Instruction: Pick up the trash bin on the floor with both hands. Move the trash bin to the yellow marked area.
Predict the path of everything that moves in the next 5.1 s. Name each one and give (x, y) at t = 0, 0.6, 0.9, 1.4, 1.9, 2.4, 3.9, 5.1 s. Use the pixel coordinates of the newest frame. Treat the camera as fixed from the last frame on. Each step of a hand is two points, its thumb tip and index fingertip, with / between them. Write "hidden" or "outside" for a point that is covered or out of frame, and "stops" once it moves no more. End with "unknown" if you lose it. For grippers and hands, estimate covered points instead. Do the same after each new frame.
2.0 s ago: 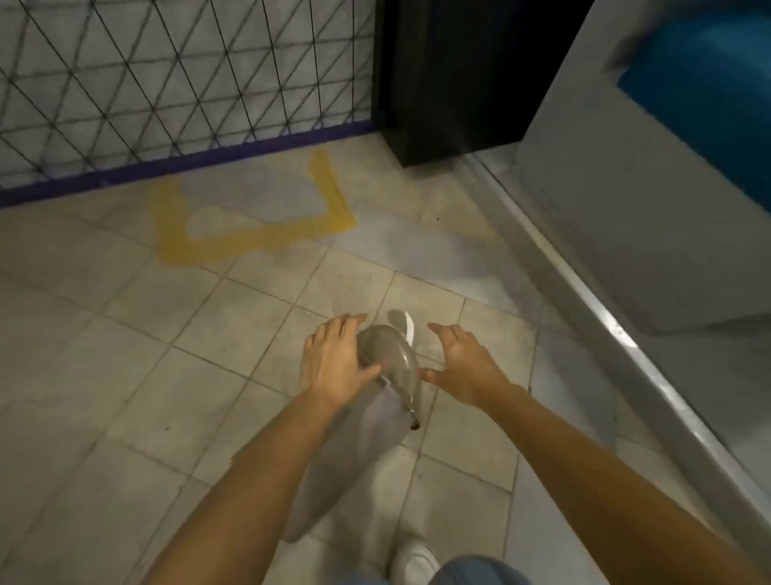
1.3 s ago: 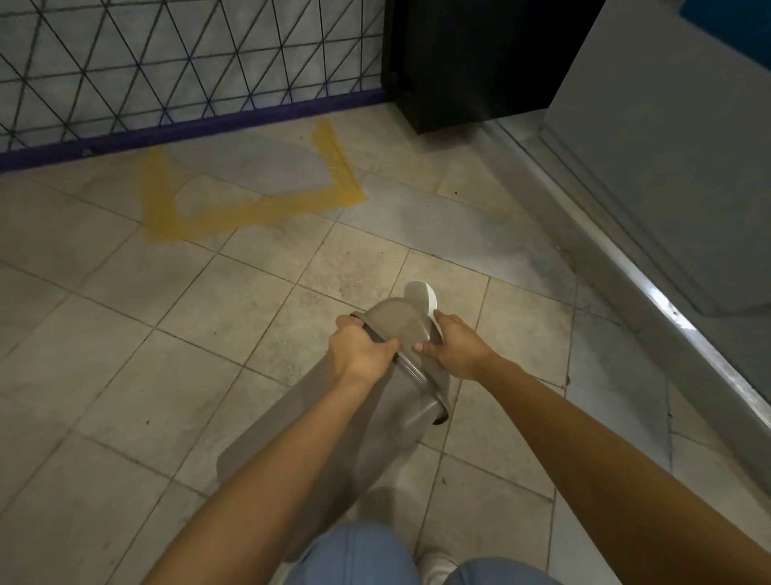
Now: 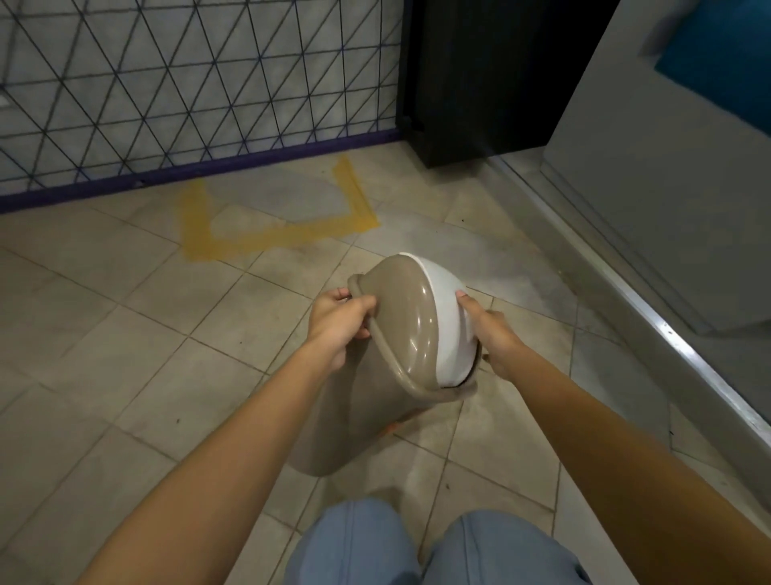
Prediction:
beige trash bin with white swing lid: (379, 359) (388, 349) (389, 337) (366, 350) (359, 353) (351, 347) (303, 240) (272, 180)
left hand: (371, 308)/(367, 300) (341, 309)/(339, 300) (319, 309)/(319, 313) (285, 324)/(304, 320) (275, 336)/(273, 310) (310, 399)/(279, 326) (290, 293)/(237, 225) (255, 214)/(225, 200)
right hand: (459, 290)/(476, 310) (458, 294)/(456, 324) (445, 293)/(441, 321) (414, 310)/(411, 341) (386, 377)/(425, 305) (388, 413)/(409, 298) (339, 289)/(356, 203) (301, 210)/(324, 181)

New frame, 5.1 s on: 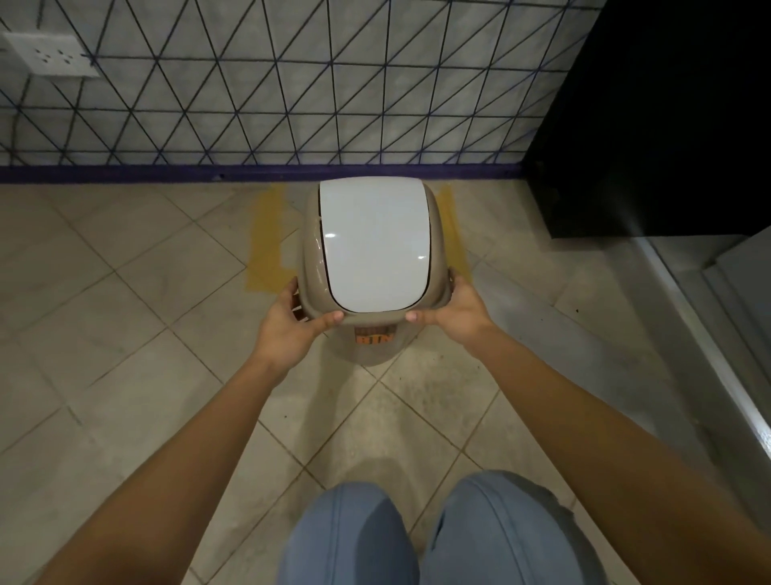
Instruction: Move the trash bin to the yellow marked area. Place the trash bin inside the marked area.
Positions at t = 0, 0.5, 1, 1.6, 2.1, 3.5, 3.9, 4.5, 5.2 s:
beige trash bin with white swing lid: (375, 265) (373, 242) (374, 223) (371, 198) (371, 184) (366, 113) stops
left hand: (344, 312)/(309, 272) (338, 280)/(298, 242) (356, 267)/(300, 206) (350, 244)/(315, 180) (350, 228)/(319, 161) (342, 144)/(324, 94) (341, 141)/(322, 89) (336, 140)/(309, 114) (337, 140)/(311, 115)
right hand: (403, 317)/(437, 269) (394, 291)/(433, 234) (393, 279)/(431, 195) (395, 251)/(429, 170) (393, 231)/(426, 156) (390, 150)/(413, 93) (385, 146)/(411, 90) (384, 144)/(407, 116) (391, 145)/(408, 116)

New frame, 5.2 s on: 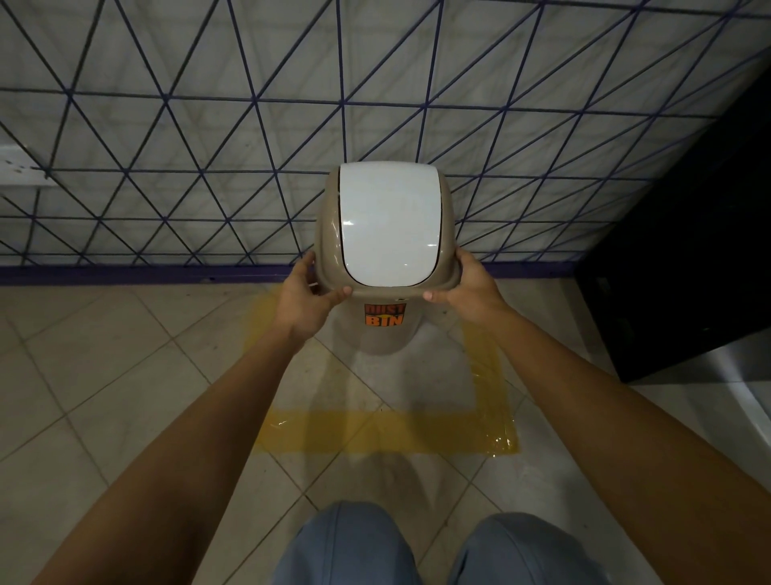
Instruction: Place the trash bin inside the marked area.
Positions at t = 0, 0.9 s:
left hand: (348, 289)/(316, 249) (354, 291)/(315, 231)
right hand: (421, 295)/(443, 248) (405, 294)/(449, 213)

